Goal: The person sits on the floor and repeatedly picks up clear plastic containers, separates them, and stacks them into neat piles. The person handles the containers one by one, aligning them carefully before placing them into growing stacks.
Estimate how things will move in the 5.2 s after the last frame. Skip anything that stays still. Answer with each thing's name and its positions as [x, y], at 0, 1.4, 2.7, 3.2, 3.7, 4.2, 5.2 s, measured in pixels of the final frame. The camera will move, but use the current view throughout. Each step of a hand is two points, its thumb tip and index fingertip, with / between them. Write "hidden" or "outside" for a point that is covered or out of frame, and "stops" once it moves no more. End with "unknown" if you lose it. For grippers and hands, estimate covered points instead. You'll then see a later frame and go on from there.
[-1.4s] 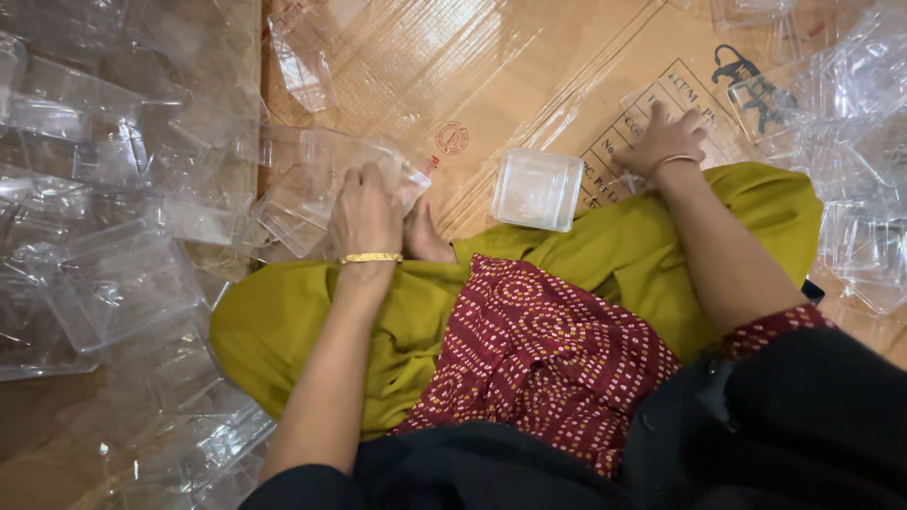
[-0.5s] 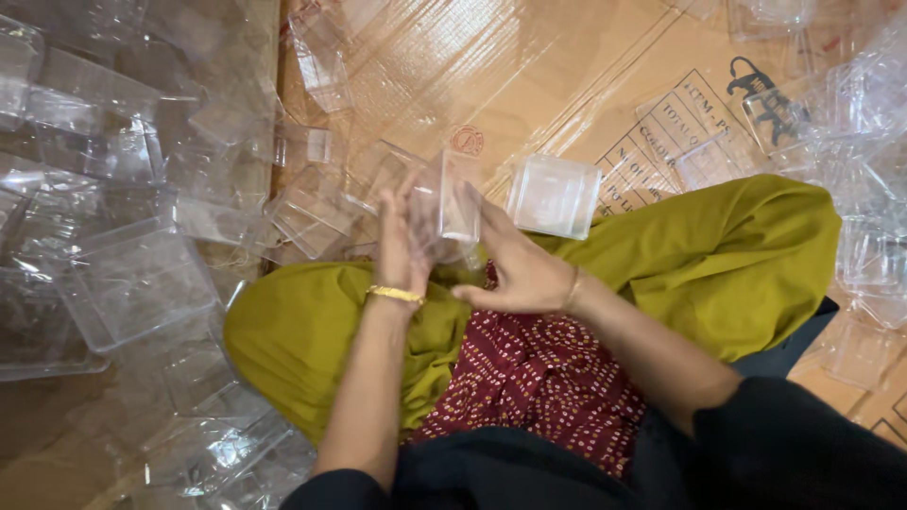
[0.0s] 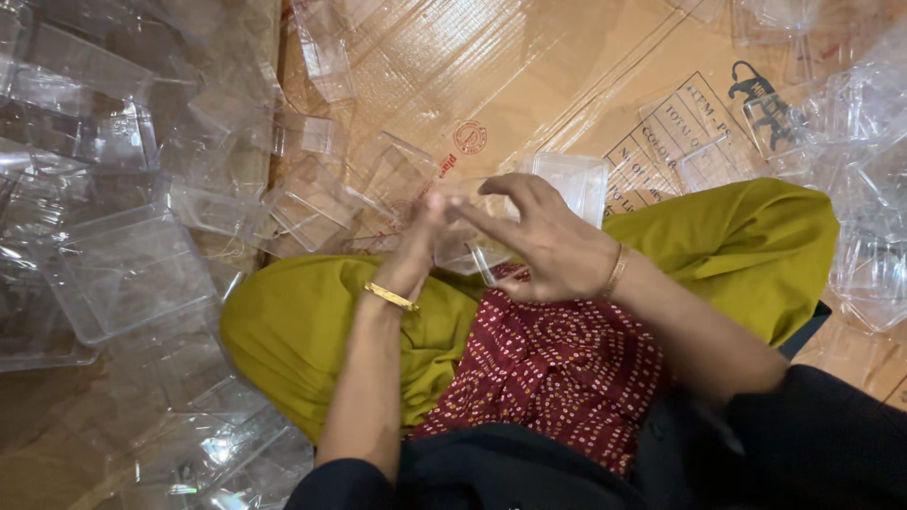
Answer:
clear plastic box base: [461, 234] [440, 224] [558, 202] stops
clear plastic box lid: [489, 229] [470, 220] [566, 202] stops
clear plastic box base: [393, 173] [393, 173] [400, 211] [408, 223] [412, 234] [573, 202] [569, 213]
clear plastic box lid: [683, 125] [683, 125] [688, 86] [445, 219] [450, 229] [585, 203] [579, 214]
left hand: [430, 199]/[460, 193] [414, 183]/[456, 180] [343, 165]/[423, 152] [362, 186]/[428, 159] [370, 205]/[435, 184] [302, 145]/[251, 86] [287, 192]/[378, 141]
right hand: [508, 283]/[470, 198] [467, 293]/[456, 160] [633, 123]/[692, 3] [438, 297]/[427, 145] [431, 323]/[427, 163] [570, 272]/[588, 131] [613, 138]/outside

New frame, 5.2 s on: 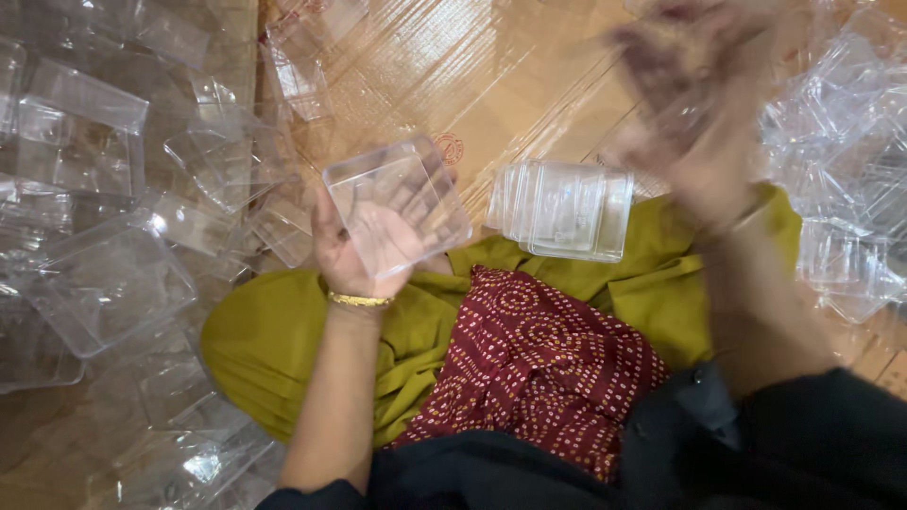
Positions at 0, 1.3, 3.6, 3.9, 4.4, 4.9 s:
clear plastic box base: [397, 203] [395, 243] hidden hidden hidden hidden
clear plastic box lid: [666, 85] [432, 238] hidden hidden hidden hidden
clear plastic box base: hidden hidden hidden hidden [367, 55] [457, 101]
left hand: [314, 194]/[393, 145] [363, 201]/[415, 187] outside outside [366, 117]/[343, 66] [443, 101]/[410, 61]
right hand: [618, 141]/[696, 16] [433, 308]/[405, 179] unknown

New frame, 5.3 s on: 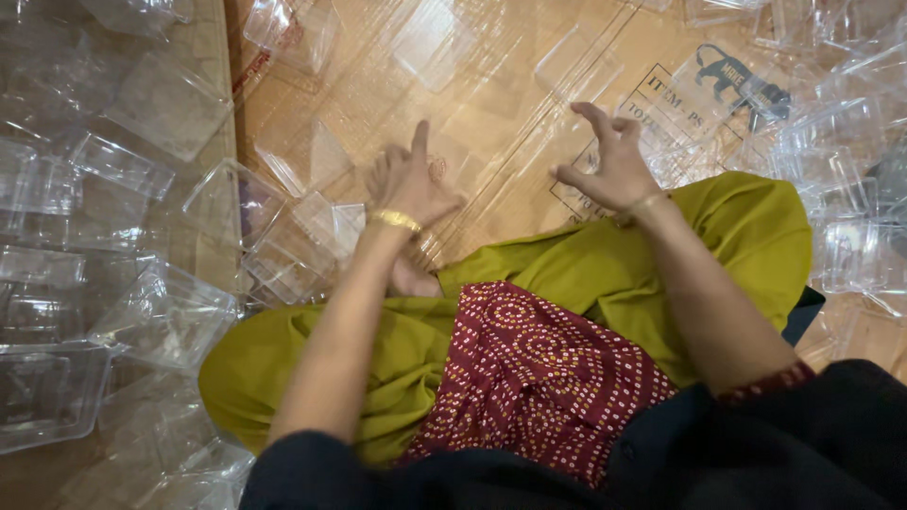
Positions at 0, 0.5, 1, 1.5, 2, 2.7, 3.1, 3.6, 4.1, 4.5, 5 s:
clear plastic box base: [422, 173] [440, 232] [442, 236] [443, 242] [489, 153] [501, 159] stops
clear plastic box lid: [584, 149] [476, 228] [477, 233] [477, 241] [497, 149] [504, 155] stops
clear plastic box base: [434, 42] [434, 42] [434, 42] [434, 42] [440, 24] [395, 199] [424, 203] [439, 222] [445, 219] stops
clear plastic box lid: [578, 68] [578, 68] [578, 68] [578, 68] [578, 68] [577, 83] [588, 93] [476, 219] [488, 216] stops
left hand: [459, 203]/[419, 120] [419, 202]/[458, 188] [436, 207]/[470, 192] [439, 213]/[479, 201] [474, 63]/[474, 35] [373, 182]/[380, 163] [364, 185]/[428, 159] [414, 194]/[456, 173] [413, 192]/[454, 173] [422, 194]/[464, 180] [419, 193]/[460, 177]
right hand: [553, 176]/[573, 104] [482, 294]/[488, 161] [487, 295]/[485, 182] [483, 310]/[485, 194] [490, 193]/[516, 109] [593, 77]/[606, 47] [531, 115]/[573, 27] [483, 275]/[474, 162] [483, 278]/[479, 168] stops

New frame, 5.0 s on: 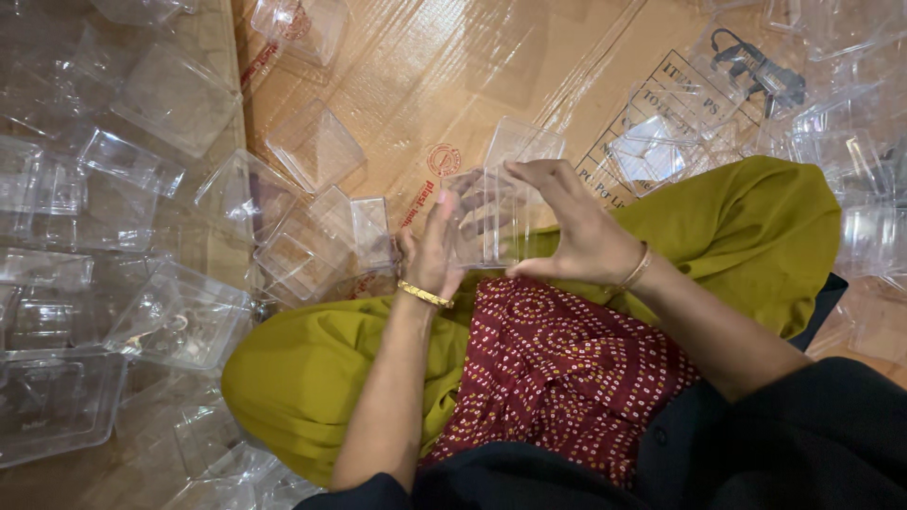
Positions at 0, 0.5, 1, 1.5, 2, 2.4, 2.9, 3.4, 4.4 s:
clear plastic box base: [478, 221] [476, 222] [481, 228] [528, 146] stops
clear plastic box lid: [513, 217] [509, 218] [512, 225] [536, 142] stops
clear plastic box base: hidden hidden hidden hidden hidden [342, 228] [336, 258] [429, 271] [446, 269]
clear plastic box lid: hidden hidden hidden hidden hidden [632, 115] [685, 33] [475, 262] [478, 263]
clear plastic box base: [360, 231] [360, 231] [360, 231] [365, 220] [375, 233] [386, 208] [414, 181] stops
left hand: [444, 193]/[480, 176] [451, 195]/[484, 174] [454, 198]/[494, 187] [397, 232]/[361, 190] [361, 229]/[349, 181] [412, 239]/[384, 176] [384, 275]/[356, 207] [380, 232]/[427, 210] [411, 233]/[453, 222]
right hand: [510, 280]/[506, 168] [508, 286]/[506, 170] [510, 293]/[503, 174] [523, 193]/[542, 90] [636, 105]/[635, 58] [626, 94]/[635, 55] [629, 38]/outside [481, 320]/[458, 190] [479, 331]/[457, 212]

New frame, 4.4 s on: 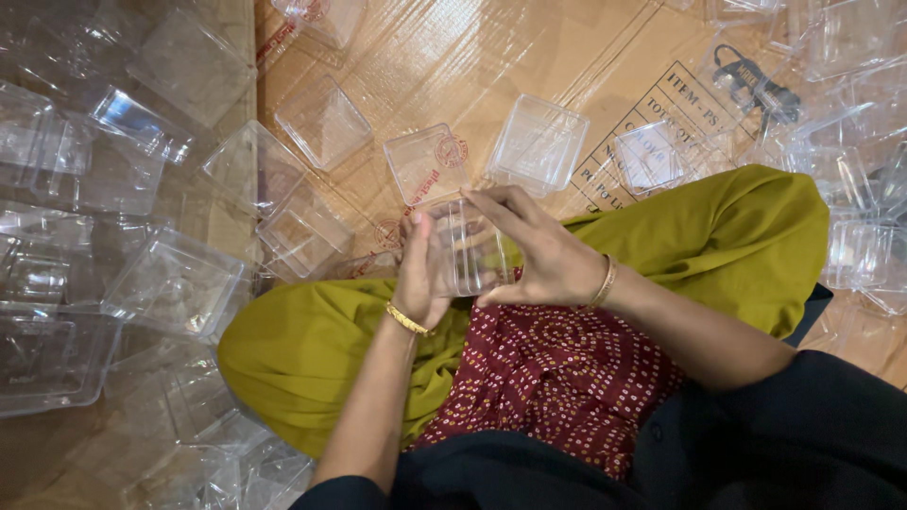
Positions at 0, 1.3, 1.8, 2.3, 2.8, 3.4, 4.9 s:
clear plastic box base: [453, 248] [455, 251] [545, 128] [557, 140] stops
clear plastic box lid: [485, 244] [486, 247] [555, 122] [563, 137] stops
clear plastic box base: [427, 164] [427, 164] [423, 164] [415, 169] [439, 223] [457, 243] [566, 130]
clear plastic box lid: [651, 156] [651, 156] [652, 155] [652, 154] [521, 209] [489, 237] [576, 126]
left hand: [419, 213]/[459, 208] [427, 210]/[461, 208] [456, 179]/[445, 143] [391, 167]/[366, 133] [380, 206]/[448, 180] [423, 213]/[464, 190] [333, 156]/[317, 132]
right hand: [481, 311]/[468, 191] [487, 317]/[474, 197] [539, 192]/[554, 67] [646, 131]/[638, 117] [507, 235]/[514, 205] [482, 304]/[474, 179] [555, 195]/[574, 71]

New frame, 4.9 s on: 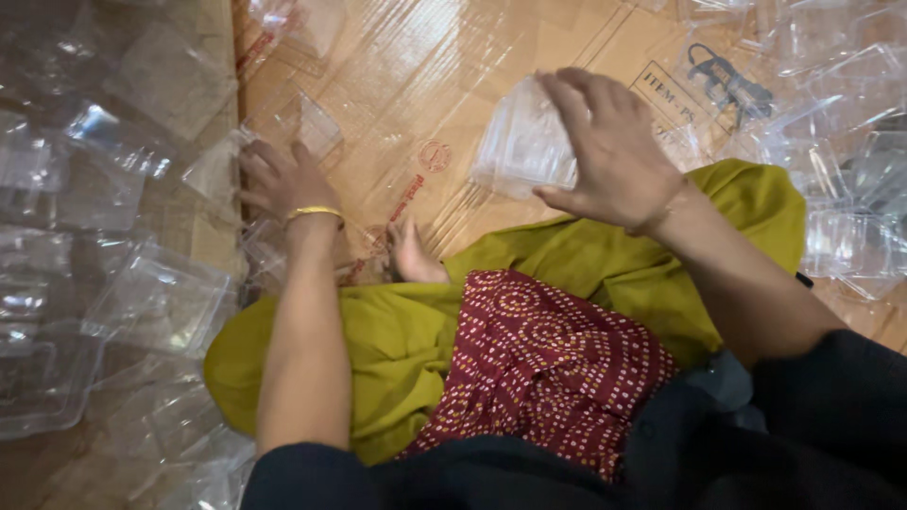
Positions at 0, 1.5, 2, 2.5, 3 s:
clear plastic box base: [293, 135] [375, 227] [391, 246] [399, 248] [427, 241]
clear plastic box lid: [680, 147] [418, 223] [418, 237] [427, 243] [453, 238]
left hand: [316, 164]/[299, 141] [324, 233]/[379, 192] [357, 226]/[409, 194] [366, 224]/[411, 201] [371, 218]/[422, 190]
right hand: [539, 196]/[552, 71] [427, 280]/[432, 231] [434, 305]/[405, 174] [442, 310]/[415, 187] [443, 299]/[418, 181]

